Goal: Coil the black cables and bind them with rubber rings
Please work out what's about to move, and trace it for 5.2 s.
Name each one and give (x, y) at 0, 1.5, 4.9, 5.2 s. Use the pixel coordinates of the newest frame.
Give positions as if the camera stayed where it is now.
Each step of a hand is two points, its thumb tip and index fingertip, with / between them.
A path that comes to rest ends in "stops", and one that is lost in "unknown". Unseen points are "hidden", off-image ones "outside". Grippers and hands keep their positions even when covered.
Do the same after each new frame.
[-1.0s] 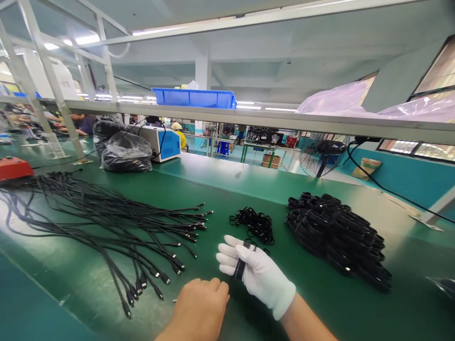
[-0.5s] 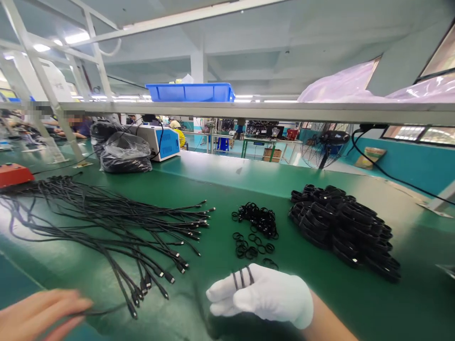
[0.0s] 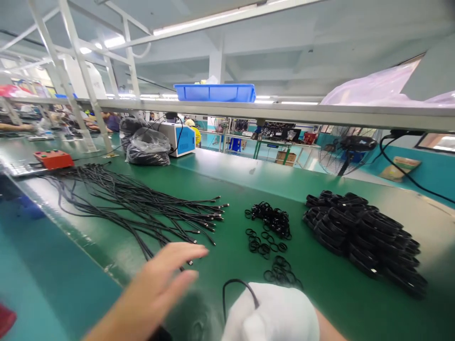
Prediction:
black cable: (238, 282) (248, 268) (239, 289) (246, 261)
left hand: (181, 278)/(193, 259) (230, 257)/(232, 264) (224, 268)/(228, 281) (211, 288)/(218, 292)
right hand: (248, 336)/outside (253, 253)/(232, 261) (243, 284)/(229, 283) (248, 244)/(236, 236)

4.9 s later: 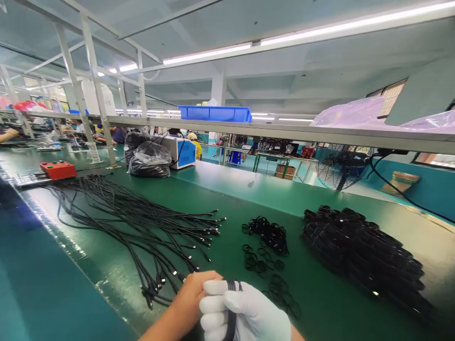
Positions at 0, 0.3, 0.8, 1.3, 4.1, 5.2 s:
black cable: (232, 308) (241, 278) (229, 311) (232, 311) (230, 314) (233, 288)
left hand: (218, 285)/(223, 299) (205, 307)/(213, 313) (216, 301)/(217, 294) (209, 272)/(226, 276) (218, 296)/(238, 302) (223, 284)/(230, 277)
right hand: (234, 300)/(222, 299) (242, 259)/(232, 250) (224, 306)/(210, 306) (223, 293)/(207, 308) (254, 299)/(233, 280) (216, 313)/(213, 307)

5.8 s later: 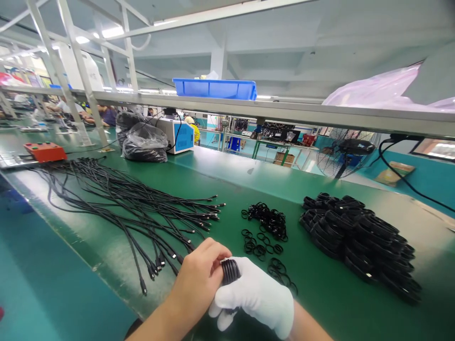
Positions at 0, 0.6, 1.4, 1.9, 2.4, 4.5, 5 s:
black cable: (230, 274) (234, 267) (230, 277) (233, 277) (282, 246) (253, 258) (250, 270)
black rubber ring: hidden hidden hidden hidden hidden (241, 269) (254, 275)
left hand: (215, 265)/(230, 266) (222, 281)/(227, 274) (217, 269)/(226, 270) (217, 267)/(235, 259) (218, 251)/(225, 253) (233, 269)/(235, 275) (243, 291)/(256, 256)
right hand: (215, 309)/(211, 302) (221, 268)/(219, 269) (218, 309)/(220, 298) (221, 301)/(219, 295) (269, 241)/(267, 240) (250, 269)/(250, 257) (239, 295)/(247, 240)

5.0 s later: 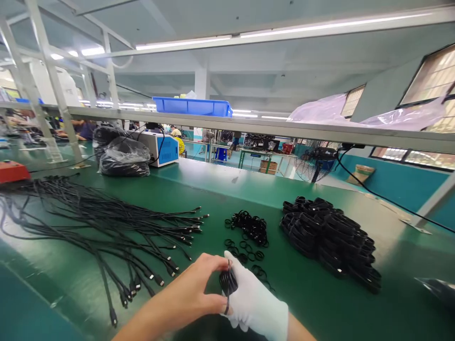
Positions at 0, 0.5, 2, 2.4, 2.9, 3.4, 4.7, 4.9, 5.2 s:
black cable: (228, 282) (233, 277) (237, 286) (225, 274) (221, 277) (220, 276) (218, 286) (219, 285) (217, 275)
black rubber ring: (229, 287) (221, 273) hidden hidden hidden hidden hidden hidden hidden
left hand: (217, 305)/(232, 267) (214, 271)/(217, 279) (230, 266)/(238, 257) (220, 249)/(220, 258) (227, 277)/(217, 282) (224, 283)/(223, 282) (211, 265)/(221, 266) (210, 265)/(221, 265) (219, 275)/(216, 280)
right hand: (215, 310)/(228, 251) (223, 293)/(218, 274) (244, 277)/(213, 285) (220, 282)/(217, 261) (218, 299)/(214, 275) (218, 301)/(212, 272) (215, 304)/(207, 275) (216, 297)/(209, 273) (213, 301)/(209, 272)

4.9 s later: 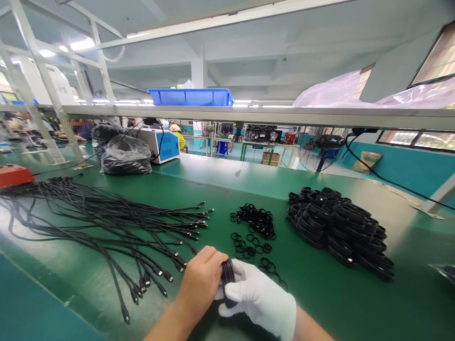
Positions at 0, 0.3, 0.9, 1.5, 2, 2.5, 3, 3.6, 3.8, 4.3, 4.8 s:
black cable: (228, 281) (226, 271) (227, 282) (226, 279) (228, 280) (230, 273) (228, 275) (229, 272) (229, 267) (228, 271) (226, 273)
left hand: (218, 261)/(229, 261) (228, 271)/(225, 276) (214, 269)/(225, 265) (214, 262)/(227, 262) (216, 261)/(227, 260) (221, 264)/(227, 253) (219, 264)/(226, 251) (217, 256)/(224, 251) (217, 255)/(221, 254) (216, 260)/(227, 255) (217, 259)/(223, 257)
right hand: (227, 294)/(217, 269) (223, 297)/(218, 267) (225, 300)/(217, 273) (224, 296)/(214, 268) (230, 263)/(218, 268) (234, 257)/(216, 272) (234, 262)/(214, 271) (228, 269)/(220, 260) (225, 278)/(223, 259) (221, 285)/(218, 262) (227, 275)/(218, 262)

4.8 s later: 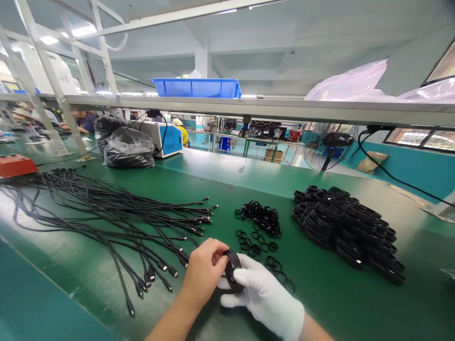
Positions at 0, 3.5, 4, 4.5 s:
black cable: hidden (150, 215) (160, 202) (209, 279)
left hand: (223, 256)/(229, 254) (155, 216)/(153, 211) (164, 208)/(162, 203) (201, 275)/(211, 273)

